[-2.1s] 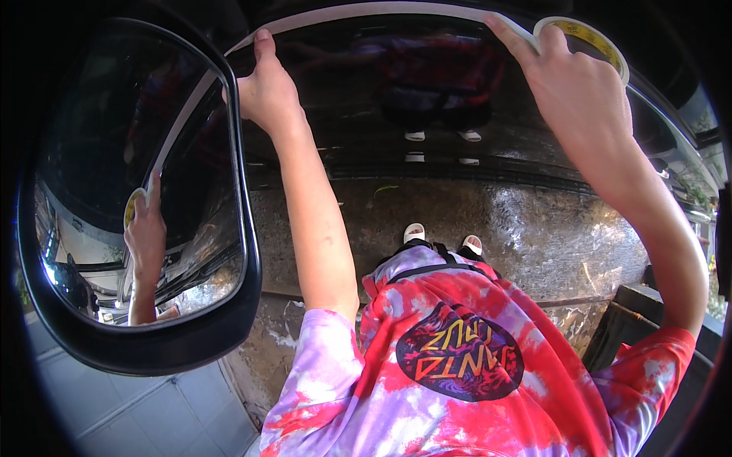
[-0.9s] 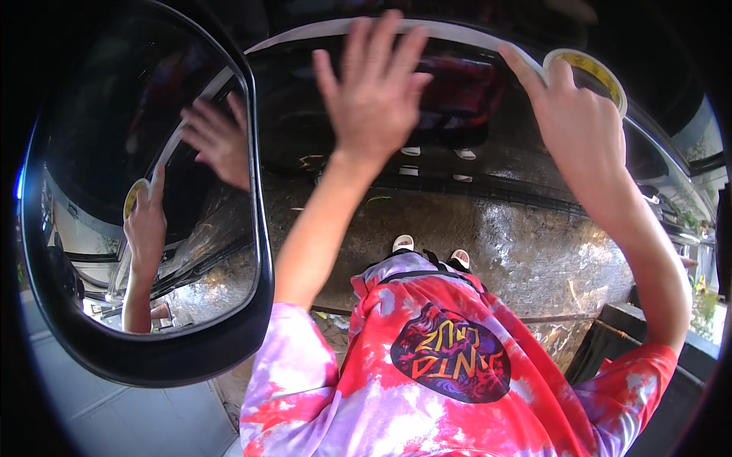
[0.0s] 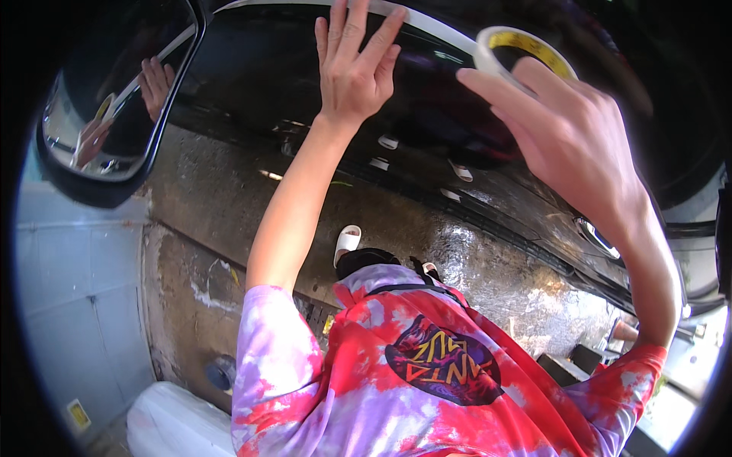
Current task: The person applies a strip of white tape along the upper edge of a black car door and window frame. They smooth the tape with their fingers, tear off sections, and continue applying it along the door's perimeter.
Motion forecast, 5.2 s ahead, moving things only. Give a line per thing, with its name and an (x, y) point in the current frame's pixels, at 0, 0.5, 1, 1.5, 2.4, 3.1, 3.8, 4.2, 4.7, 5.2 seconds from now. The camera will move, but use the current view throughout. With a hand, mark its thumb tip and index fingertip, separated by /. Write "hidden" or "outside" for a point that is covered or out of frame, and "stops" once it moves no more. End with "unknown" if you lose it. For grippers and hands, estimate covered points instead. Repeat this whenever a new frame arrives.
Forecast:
roll of white masking tape with yellow core: (526, 66) (609, 176) (653, 190) (644, 178) (642, 182) (641, 186) (639, 190) (620, 174) (655, 276) (679, 275)
left hand: (402, 44)/(407, 13) (382, 38)/(381, 3) (350, 38)/(371, 9) (359, 35)/(385, 9) (456, 46)/(487, 49) (504, 64)/(529, 71) (587, 128)/(595, 124) (607, 130)/(620, 119) (581, 118)/(592, 93) (577, 111)/(584, 82)
right hand: (502, 108)/(469, 76) (592, 238)/(576, 235) (636, 201)/(620, 170) (623, 176)/(607, 137) (628, 187)/(609, 137) (620, 185)/(605, 133) (618, 186)/(603, 135) (601, 213)/(597, 180) (641, 300)/(643, 299) (664, 282)/(668, 267)

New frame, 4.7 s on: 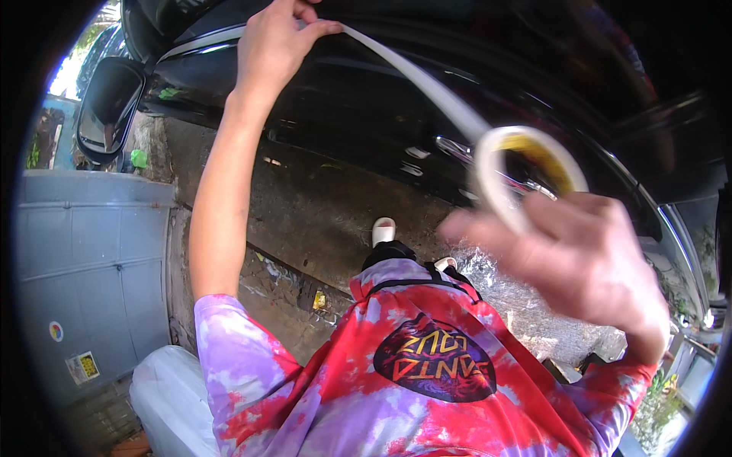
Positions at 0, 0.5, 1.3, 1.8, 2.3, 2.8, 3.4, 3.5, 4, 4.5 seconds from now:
roll of white masking tape with yellow core: (530, 179) (666, 220) (661, 229) (660, 226) (660, 222) (656, 229) (653, 220) (653, 220) (654, 222) (622, 228)
left hand: (331, 27)/(310, 2) (326, 23)/outside (340, 24)/outside (378, 29)/(369, 5) (469, 54)/(465, 25) (513, 72)/(518, 40) (563, 92)/(578, 64) (569, 97)/(588, 72) (619, 127)/(634, 121) (609, 128)/(626, 126)
right hand: (525, 241)/(468, 215) (642, 239)/(633, 200) (642, 231)/(630, 175) (641, 220)/(630, 166) (642, 219)/(630, 163) (636, 232)/(625, 169) (632, 220)/(621, 154) (632, 221)/(621, 153) (630, 215)/(621, 157) (599, 258)/(586, 238)

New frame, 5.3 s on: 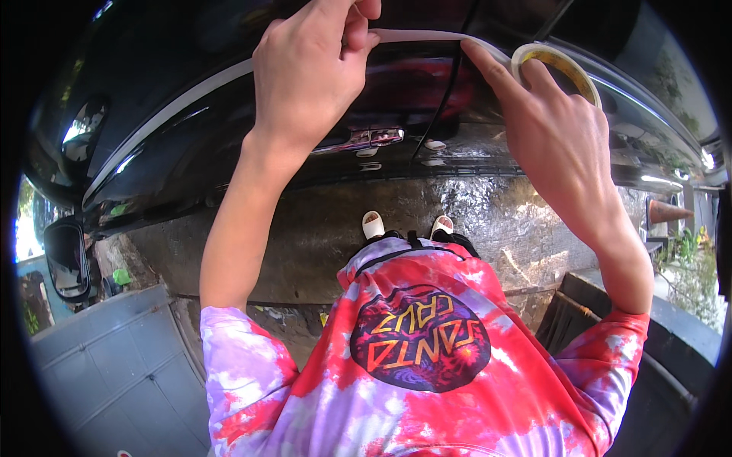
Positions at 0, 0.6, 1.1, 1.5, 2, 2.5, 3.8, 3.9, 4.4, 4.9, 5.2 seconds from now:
roll of white masking tape with yellow core: (556, 80) (551, 73) (544, 63) (546, 46) (549, 69) (535, 56) (547, 197) (536, 192) (510, 194) (503, 188) (504, 176)
left hand: (372, 34)/(364, 11) (385, 26)/outside (382, 27)/outside (414, 30)/outside (392, 2)/outside (410, 9)/outside (204, 93)/(203, 84) (184, 105)/(183, 95) (328, 47)/(355, 29) (321, 49)/(332, 32) (213, 87)/(218, 72)
right hand: (524, 97)/(470, 37) (516, 94)/(465, 34) (510, 84)/(464, 33) (516, 77)/(474, 33) (493, 62)/(475, 22) (462, 50)/(469, 58) (551, 192)/(551, 185) (543, 189)/(543, 181) (518, 190)/(517, 181) (508, 181)/(506, 173) (511, 165)/(508, 158)

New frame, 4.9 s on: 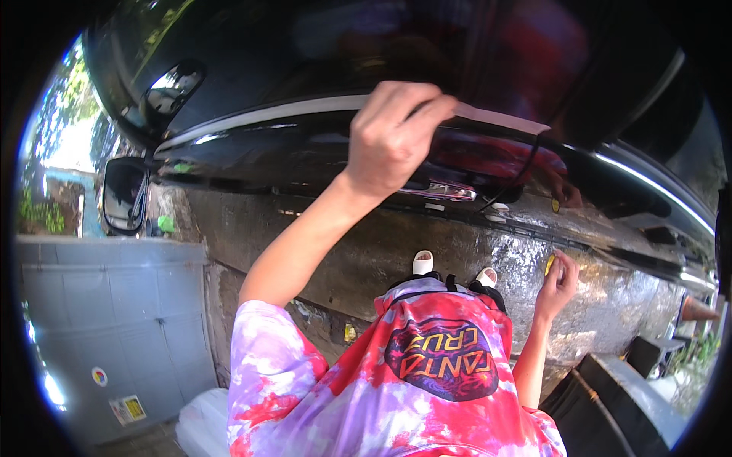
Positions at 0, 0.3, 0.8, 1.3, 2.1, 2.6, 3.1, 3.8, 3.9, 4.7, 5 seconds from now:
roll of white masking tape with yellow core: (551, 266) (556, 256) (537, 281) (518, 298) (621, 311) (658, 319) (714, 286) hidden hidden hidden hidden
left hand: (436, 111)/(451, 103) (328, 106)/(337, 96) (207, 127)/(211, 119) (177, 131)/(176, 132) (615, 310)/(620, 293) (635, 263)/(633, 256) (447, 160)/(425, 147) (504, 108)/(485, 99) (504, 107)/(485, 98) (479, 105)/(468, 103) (480, 104)/(463, 102)
right hand: (558, 261)/(558, 254) (565, 247)/(564, 240) (547, 273)/(549, 265) (525, 293)/(530, 282) (612, 320)/(624, 293) (640, 347)/(653, 338) (696, 329)/(697, 324) unknown

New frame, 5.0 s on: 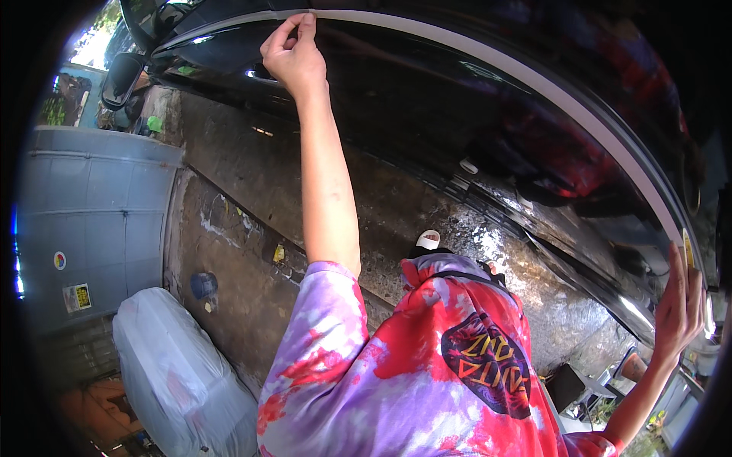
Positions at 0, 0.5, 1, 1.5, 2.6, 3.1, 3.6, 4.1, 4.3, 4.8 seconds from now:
roll of white masking tape with yellow core: (689, 254) (690, 247) (684, 244) (684, 243) (690, 272) (678, 247) (675, 242) (678, 250) (677, 251) hidden
left hand: (309, 17)/(300, 18) (307, 21)/(268, 25) (324, 15)/(310, 5) (341, 12)/(333, 6) (365, 11)/(346, 3) (381, 14)/outside (431, 24)/(396, 11) (498, 49)/(474, 30) (497, 48)/(477, 31) (537, 72)/(526, 54)
right hand: (683, 275)/(676, 246) (687, 268)/(681, 239) (676, 265)/(674, 224) (678, 268)/(678, 219) (686, 293)/(683, 247) (670, 269)/(670, 218) (671, 259)/(670, 208) (670, 269)/(674, 215) (670, 269)/(673, 214) (671, 260)/(672, 208)

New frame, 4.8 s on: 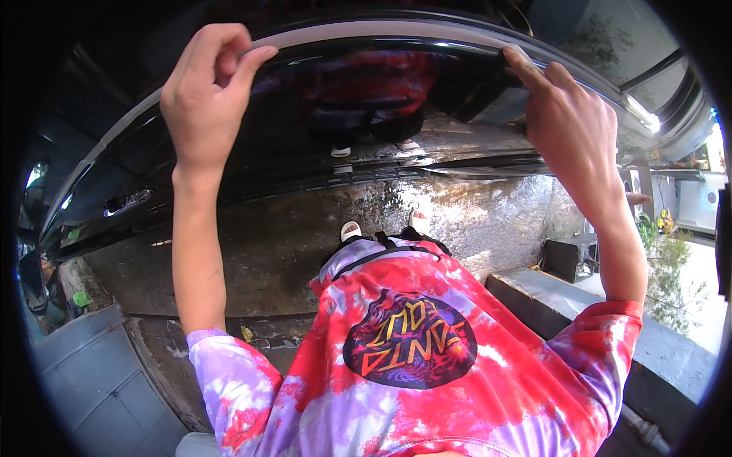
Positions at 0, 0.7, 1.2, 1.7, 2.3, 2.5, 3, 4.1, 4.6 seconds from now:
roll of white masking tape with yellow core: hidden hidden (626, 127) (657, 148) (653, 141) (651, 138) (651, 135) (643, 133) (642, 133)
left hand: (269, 46)/(243, 43) (481, 31)/(487, 30) (480, 36)/(483, 33) (470, 31)/(467, 26) (472, 34)/(476, 19) (491, 41)/(495, 25) (547, 58)/(552, 42) (289, 55)/(216, 41) (158, 109)/(137, 90)
right hand: (548, 91)/(510, 45) (541, 87)/(514, 53) (610, 156)/(598, 134) (644, 164)/(640, 151) (638, 142)/(630, 113) (635, 136)/(629, 111) (637, 138)/(629, 109) (628, 135)/(623, 107) (628, 136)/(627, 118)

